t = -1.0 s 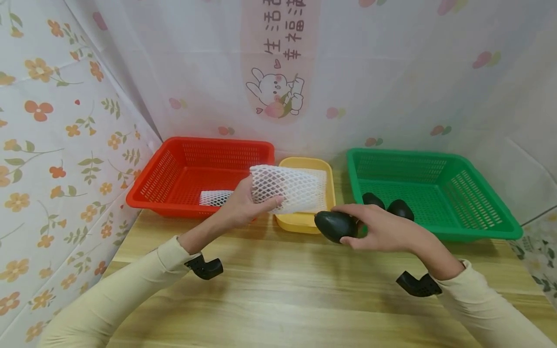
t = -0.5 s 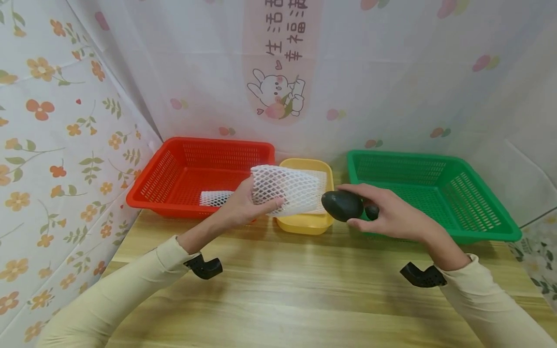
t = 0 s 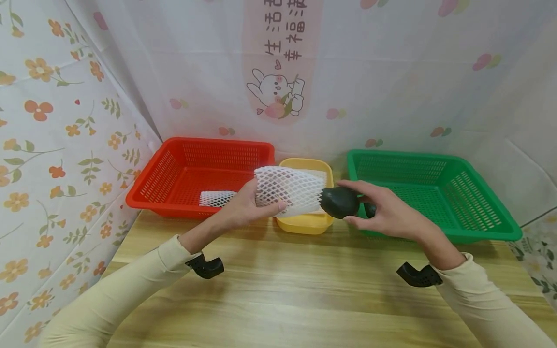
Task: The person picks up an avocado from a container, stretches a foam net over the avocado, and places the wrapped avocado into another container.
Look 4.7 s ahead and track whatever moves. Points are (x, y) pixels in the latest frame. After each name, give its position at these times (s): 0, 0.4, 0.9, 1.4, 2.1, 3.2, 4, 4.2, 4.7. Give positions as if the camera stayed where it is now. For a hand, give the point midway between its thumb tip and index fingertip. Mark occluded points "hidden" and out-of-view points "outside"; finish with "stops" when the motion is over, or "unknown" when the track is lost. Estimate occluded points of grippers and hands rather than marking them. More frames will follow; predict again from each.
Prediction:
dark avocado: (339, 202) (333, 206) (325, 211) (316, 207) (311, 206) (301, 202) stops
white foam net: (291, 190) (293, 195) (298, 202) stops
left hand: (288, 193) (291, 199) (296, 206) (298, 210) (299, 210) (305, 209) (304, 206) (307, 209) (304, 214)
right hand: (346, 203) (340, 208) (334, 211) (327, 204) (326, 208) (322, 211) (327, 185) (315, 192) (305, 208)

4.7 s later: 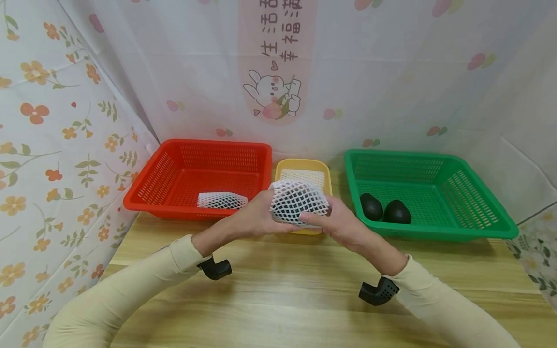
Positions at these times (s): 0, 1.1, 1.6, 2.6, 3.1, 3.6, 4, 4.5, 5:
dark avocado: (298, 202) (321, 195) (321, 195) (300, 202) (294, 206) (286, 211) (278, 211) (269, 209) (260, 203)
white foam net: (299, 202) (313, 194) (313, 194) (301, 201) (295, 205) (289, 211) (281, 211) (272, 209) (262, 203)
left hand: (301, 214) (284, 199) (293, 196) (304, 207) (301, 210) (295, 214) (288, 213) (280, 211) (269, 206)
right hand: (303, 208) (322, 196) (321, 195) (301, 202) (298, 206) (303, 217) (314, 222) (332, 216) (345, 210)

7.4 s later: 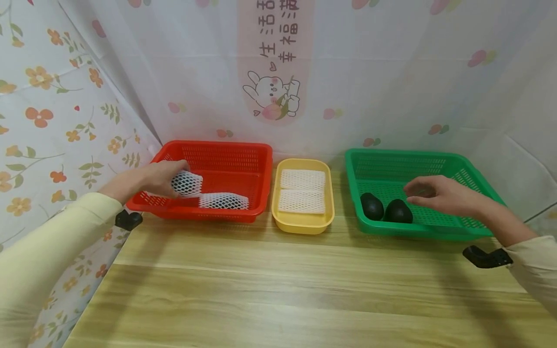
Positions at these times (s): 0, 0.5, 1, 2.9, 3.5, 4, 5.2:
dark avocado: (178, 184) (177, 189) (175, 193) (177, 197) stops
white foam net: (181, 184) (177, 190) (172, 193) (176, 197) stops
left hand: (189, 188) (187, 193) (185, 194) (215, 182) (296, 217) (296, 227) (300, 227)
right hand: (411, 197) (412, 201) (415, 204) (407, 207) (401, 206) (399, 210) (410, 206)

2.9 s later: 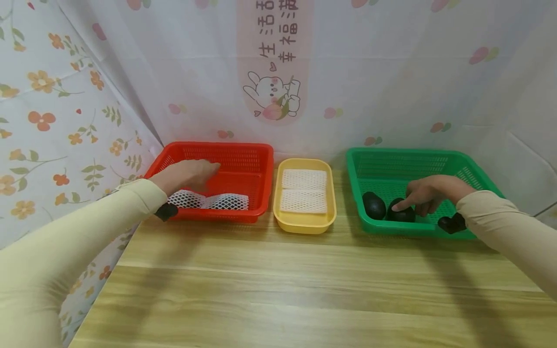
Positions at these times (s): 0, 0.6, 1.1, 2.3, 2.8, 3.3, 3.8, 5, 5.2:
dark avocado: (401, 211) (401, 211) (401, 211) (408, 206) (410, 201) (412, 195) (405, 190) (369, 193) (367, 195)
left hand: (216, 183) (298, 217) (298, 227) stops
right hand: (409, 206) (403, 206) (401, 209) (412, 205) (412, 196) (413, 192) (405, 189) (371, 194) (367, 196)

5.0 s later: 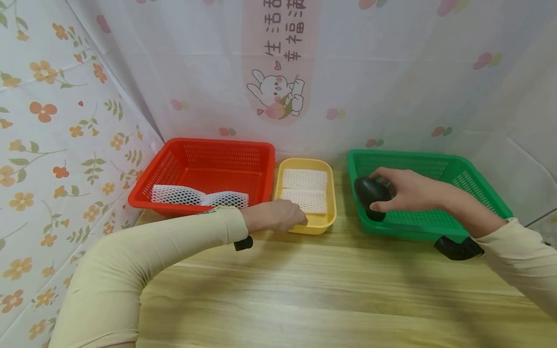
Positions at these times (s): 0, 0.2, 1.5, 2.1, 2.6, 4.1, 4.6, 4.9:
dark avocado: (372, 194) (369, 196) (336, 236) (328, 258) stops
left hand: (300, 228) (301, 228) (301, 227) (301, 227) (300, 227) (315, 206) (307, 203) (304, 205)
right hand: (373, 195) (369, 198) (338, 240) (332, 261) (330, 265) stops

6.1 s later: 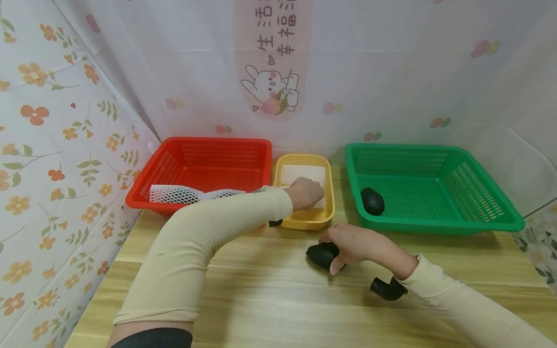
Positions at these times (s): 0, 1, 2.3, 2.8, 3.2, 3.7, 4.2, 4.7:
white foam net: (315, 202) (287, 168) (260, 207) (261, 205) (265, 204) (276, 198) (288, 199) (289, 192)
left hand: (314, 201) (295, 166) (255, 218) (257, 217) (261, 213) (272, 209) (285, 203) (291, 184)
right hand: (328, 262) (328, 261) (328, 262) (326, 252) (324, 232) (302, 211) (295, 210) (296, 200)

